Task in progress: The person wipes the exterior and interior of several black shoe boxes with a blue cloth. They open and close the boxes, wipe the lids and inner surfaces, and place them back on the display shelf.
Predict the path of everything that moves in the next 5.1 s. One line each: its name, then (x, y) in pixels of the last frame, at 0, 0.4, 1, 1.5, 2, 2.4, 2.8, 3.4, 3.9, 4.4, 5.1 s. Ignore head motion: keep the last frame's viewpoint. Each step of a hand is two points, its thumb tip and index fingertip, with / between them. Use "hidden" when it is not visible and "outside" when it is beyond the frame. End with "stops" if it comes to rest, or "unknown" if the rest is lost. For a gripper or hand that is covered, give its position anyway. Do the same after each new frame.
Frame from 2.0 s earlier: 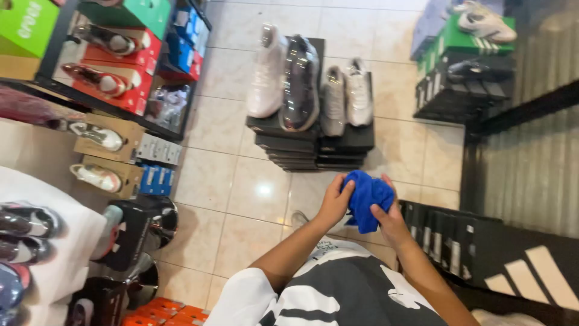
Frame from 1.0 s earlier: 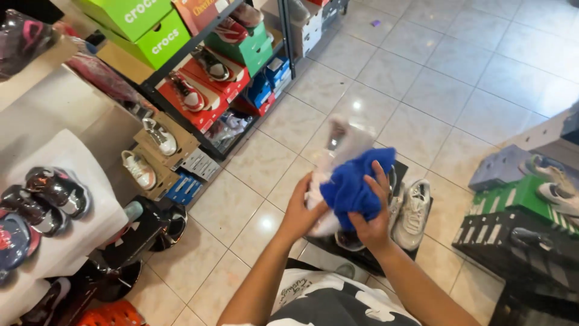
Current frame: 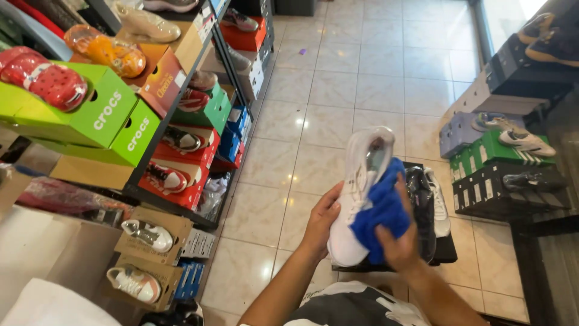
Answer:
blue cloth: (382, 214) (382, 202) (371, 183) (370, 222) (383, 225) (359, 225) (357, 245) (516, 292) outside outside outside
white plastic-wrapped sneaker: (358, 193) (357, 187) (370, 157) (347, 180) (351, 202) (342, 180) (323, 179) (416, 206) outside outside outside
left hand: (339, 208)/(343, 187) (354, 215)/(345, 182) (367, 231)/(359, 197) (345, 207)/(334, 179) (335, 219)/(337, 187) (331, 213)/(329, 184) (315, 199)/(323, 180) (449, 232)/(446, 211) outside outside outside
right hand: (377, 228)/(395, 185) (375, 214)/(398, 175) (365, 212)/(372, 174) (368, 234)/(367, 215) (376, 190)/(375, 164) (359, 233)/(372, 199) (363, 248)/(371, 214) (527, 288)/(558, 264) outside outside outside

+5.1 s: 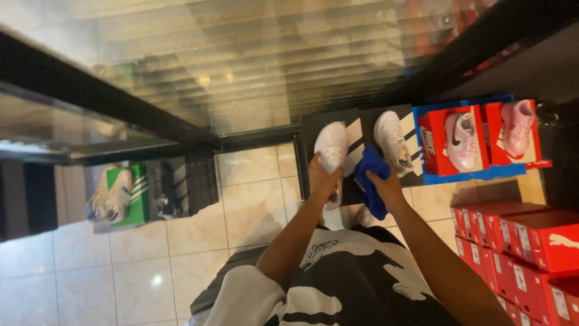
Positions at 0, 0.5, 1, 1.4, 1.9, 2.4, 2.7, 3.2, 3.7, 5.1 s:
blue cloth: (371, 178) (367, 175) (378, 179) (364, 202) (338, 258) outside outside outside outside outside
white plastic-wrapped sneaker: (331, 154) (338, 148) (333, 180) stops
left hand: (343, 169)/(319, 152) (357, 152)/(330, 144) (320, 166)/(305, 160) (303, 198)/(296, 198) (312, 290)/(313, 279) outside outside outside outside outside
right hand: (363, 170)/(375, 163) (358, 164)/(367, 160) (377, 163)/(386, 164) (360, 191)/(367, 189) (338, 256)/(337, 243) outside outside outside outside outside

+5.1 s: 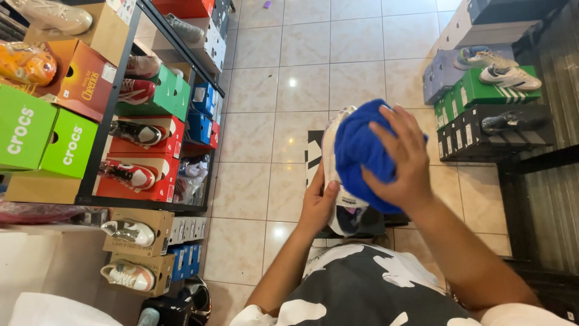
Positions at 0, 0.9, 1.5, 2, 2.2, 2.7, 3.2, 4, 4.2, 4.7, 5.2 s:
blue cloth: (366, 154) (338, 193) (420, 188) (417, 142) (393, 196) (473, 192) (451, 187) (435, 147) (437, 147) (445, 139) (430, 150)
dark plastic-wrapped sneaker: (344, 181) (333, 132) (373, 181) (361, 185) (362, 147) (440, 130) (399, 139) (401, 135) (402, 135) (395, 135) (395, 135)
black shoe box with white stripes: (317, 163) (317, 163) (317, 163) (317, 163) (317, 163) (317, 163) (317, 163) (317, 163) (317, 163) (317, 163) (314, 189)
left hand: (342, 181)/(331, 152) (321, 156)/(327, 147) (339, 163)/(348, 153) (336, 168)/(361, 172) (337, 151)/(360, 149) (444, 154)/(433, 115) (399, 156)/(402, 123) (398, 151)/(404, 119) (398, 152)/(403, 119) (384, 127)/(379, 112) (353, 134)/(353, 135)
right hand: (356, 163)/(368, 124) (334, 236)/(334, 179) (393, 143)/(401, 122) (402, 142)/(422, 118) (405, 169)/(416, 148) (473, 189)/(479, 179) (450, 183)/(453, 177) (440, 145)/(438, 139) (446, 142)/(439, 137) (453, 136)/(447, 133) (438, 147)/(430, 141)

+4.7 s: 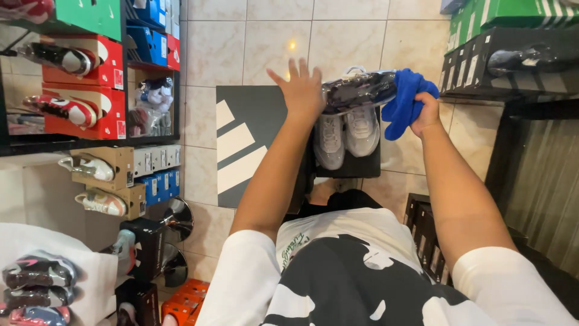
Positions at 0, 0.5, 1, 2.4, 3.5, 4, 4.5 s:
blue cloth: (408, 100) (397, 107) (401, 104) (340, 147) (247, 107) (290, 138) (286, 191)
black shoe box with white stripes: (255, 147) (250, 156) (251, 157) (234, 156) (207, 159) (210, 158) (214, 156)
left hand: (319, 93)/(314, 73) (289, 96)/(290, 97) (269, 95)/(259, 86) (201, 165)/(184, 158) (201, 160)/(201, 142) (203, 164)/(199, 143) (201, 165)/(197, 145)
right hand: (418, 96)/(412, 91) (405, 104)/(400, 94) (411, 99)/(406, 89) (349, 155)/(352, 137) (221, 109)/(222, 81) (278, 134)/(297, 121) (273, 178)/(296, 180)

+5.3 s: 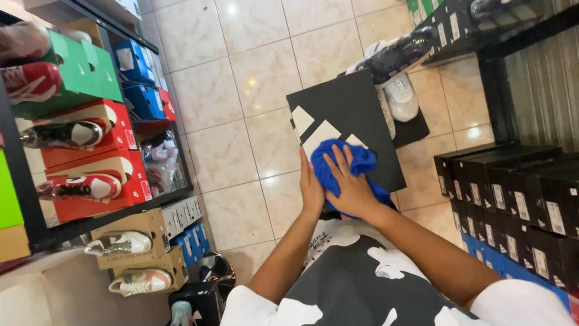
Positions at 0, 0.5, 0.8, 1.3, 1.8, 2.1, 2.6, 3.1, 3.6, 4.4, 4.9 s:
blue cloth: (344, 168) (335, 124) (362, 72) (308, 129) (318, 160) (350, 146) (450, 80) (436, 93) (443, 96) (309, 146) (314, 100)
black shoe box with white stripes: (344, 140) (350, 134) (353, 137) (347, 140) (351, 136) (357, 128) (363, 123) (366, 128) (364, 124) (374, 112) (368, 119)
left hand: (311, 164)/(301, 148) (352, 138)/(344, 116) (372, 68)/(364, 62) (310, 137)/(300, 131) (312, 153)/(309, 146) (349, 142)/(345, 132) (467, 114)/(476, 85) (448, 117)/(445, 99) (438, 121)/(452, 105) (313, 119)/(291, 111) (340, 79)/(325, 75)
right hand: (328, 192)/(325, 155) (374, 171)/(387, 125) (373, 165)/(389, 126) (373, 167)/(387, 134) (376, 166)/(385, 129) (390, 156)/(392, 119) (478, 127)/(460, 117) (478, 122)/(458, 115) (479, 124)/(454, 109) (390, 150)/(384, 125) (410, 156)/(433, 155)

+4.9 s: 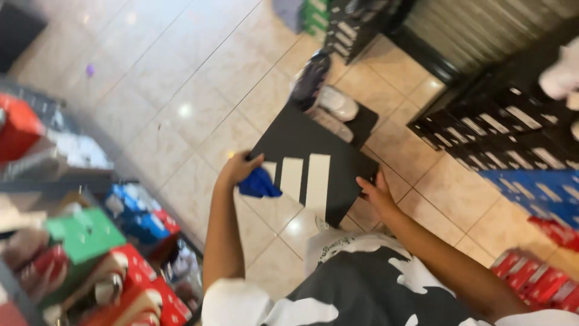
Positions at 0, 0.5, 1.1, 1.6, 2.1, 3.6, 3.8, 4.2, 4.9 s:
blue cloth: (259, 184) (394, 234) outside outside outside outside (497, 317) (472, 267) (486, 238)
black shoe box with white stripes: (312, 165) (459, 204) outside hidden outside hidden hidden hidden hidden
black shoe box with white stripes: hidden (325, 178) (325, 178) (325, 178) (325, 178) (325, 178) (463, 303) (475, 296) (476, 288)
left hand: (265, 158)/(256, 159) (400, 205)/(385, 189) outside unknown
right hand: (356, 177)/(375, 160) (551, 256)/outside unknown

